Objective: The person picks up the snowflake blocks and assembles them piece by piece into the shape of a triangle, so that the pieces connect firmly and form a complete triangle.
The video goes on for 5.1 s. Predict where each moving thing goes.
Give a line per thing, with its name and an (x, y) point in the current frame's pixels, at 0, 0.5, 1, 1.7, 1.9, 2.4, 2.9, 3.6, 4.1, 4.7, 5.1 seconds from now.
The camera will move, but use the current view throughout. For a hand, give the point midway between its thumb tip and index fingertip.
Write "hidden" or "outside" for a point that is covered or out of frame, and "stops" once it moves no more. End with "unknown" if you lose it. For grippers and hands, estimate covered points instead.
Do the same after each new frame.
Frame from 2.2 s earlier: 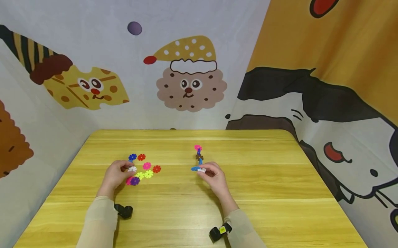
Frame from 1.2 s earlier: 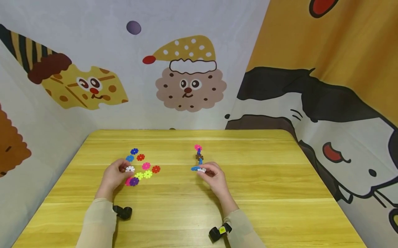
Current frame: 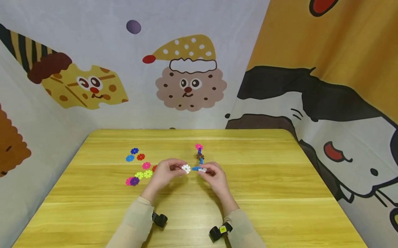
multicolored snowflake block assembly: (200, 159) (199, 159) (201, 159) (202, 156) (200, 154) (207, 156) stops
white snowflake block: (186, 169) (189, 170) (191, 170) (192, 166) (191, 165) (197, 166) stops
left hand: (187, 169) (189, 171) (192, 171) (191, 166) (190, 165) (195, 166) (190, 166) (150, 162) (148, 164) stops
right hand: (201, 170) (200, 171) (200, 171) (202, 167) (206, 164) (200, 166) stops

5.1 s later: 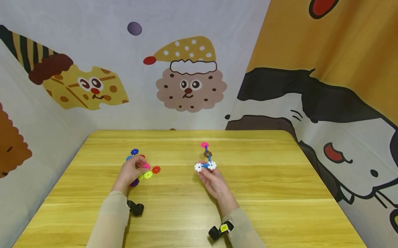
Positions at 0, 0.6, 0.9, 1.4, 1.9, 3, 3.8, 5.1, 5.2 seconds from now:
pink snowflake block: (146, 166) (161, 160) (184, 166) (191, 168) (193, 167) (195, 166) (199, 168) stops
left hand: (147, 167) (161, 161) (183, 166) (191, 168) (194, 169) (196, 166) (193, 166) (158, 169) (157, 170)

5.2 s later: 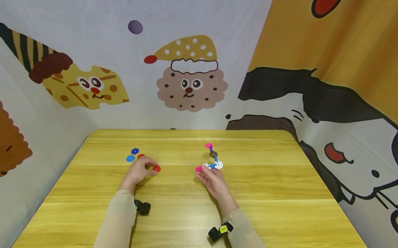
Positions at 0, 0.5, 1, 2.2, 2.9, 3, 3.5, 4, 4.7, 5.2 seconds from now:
red snowflake block: (156, 169) (158, 167) (168, 163) (193, 170) (195, 168) (195, 168) (196, 168) (199, 168) stops
left hand: (158, 170) (159, 167) (169, 164) (194, 170) (195, 167) (194, 167) (194, 167) (194, 168) (153, 167) (150, 172)

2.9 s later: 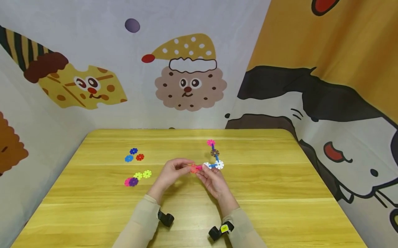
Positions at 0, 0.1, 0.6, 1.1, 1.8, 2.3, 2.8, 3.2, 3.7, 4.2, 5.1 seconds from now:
yellow snowflake block: (147, 174) (147, 174) (147, 174) (147, 174) (147, 174) (147, 174) (147, 173) (149, 171) (171, 169) (189, 170) (192, 169)
left hand: (193, 167) (193, 167) (193, 166) (193, 168) (152, 167) (149, 172) (148, 174) (149, 171) (170, 169) (188, 170) (192, 171)

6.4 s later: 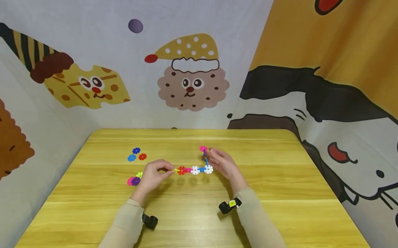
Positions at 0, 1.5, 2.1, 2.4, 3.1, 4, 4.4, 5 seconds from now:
multicolored snowflake block assembly: (200, 166) (200, 174) (199, 174) (199, 174) (199, 174) (201, 175) (200, 175) (204, 177)
white snowflake block: (195, 170) (194, 178) (193, 179) (193, 179) (193, 179) (193, 180) (193, 180) (197, 183)
pink snowflake block: (188, 170) (187, 178) (187, 179) (188, 179) (187, 178) (188, 180) (187, 180) (191, 184)
red snowflake block: (182, 170) (181, 176) (181, 177) (181, 177) (181, 176) (182, 178) (183, 178) (185, 183)
pink snowflake block: (130, 181) (130, 181) (130, 181) (130, 181) (141, 168) (200, 157) stops
left hand: (175, 171) (145, 172) (132, 181) (132, 182) (140, 168) (198, 157) stops

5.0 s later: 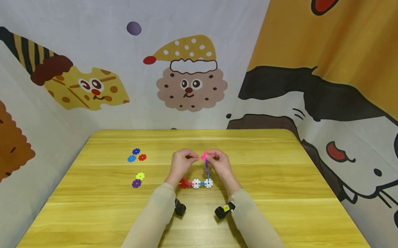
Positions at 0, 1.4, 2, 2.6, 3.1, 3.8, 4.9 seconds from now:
purple snowflake block: (136, 183) (136, 183) (136, 183) (136, 183) (135, 179) (161, 166) (193, 158)
left hand: (200, 158) (164, 162) (136, 173) (137, 184) (136, 180) (162, 167) (193, 159)

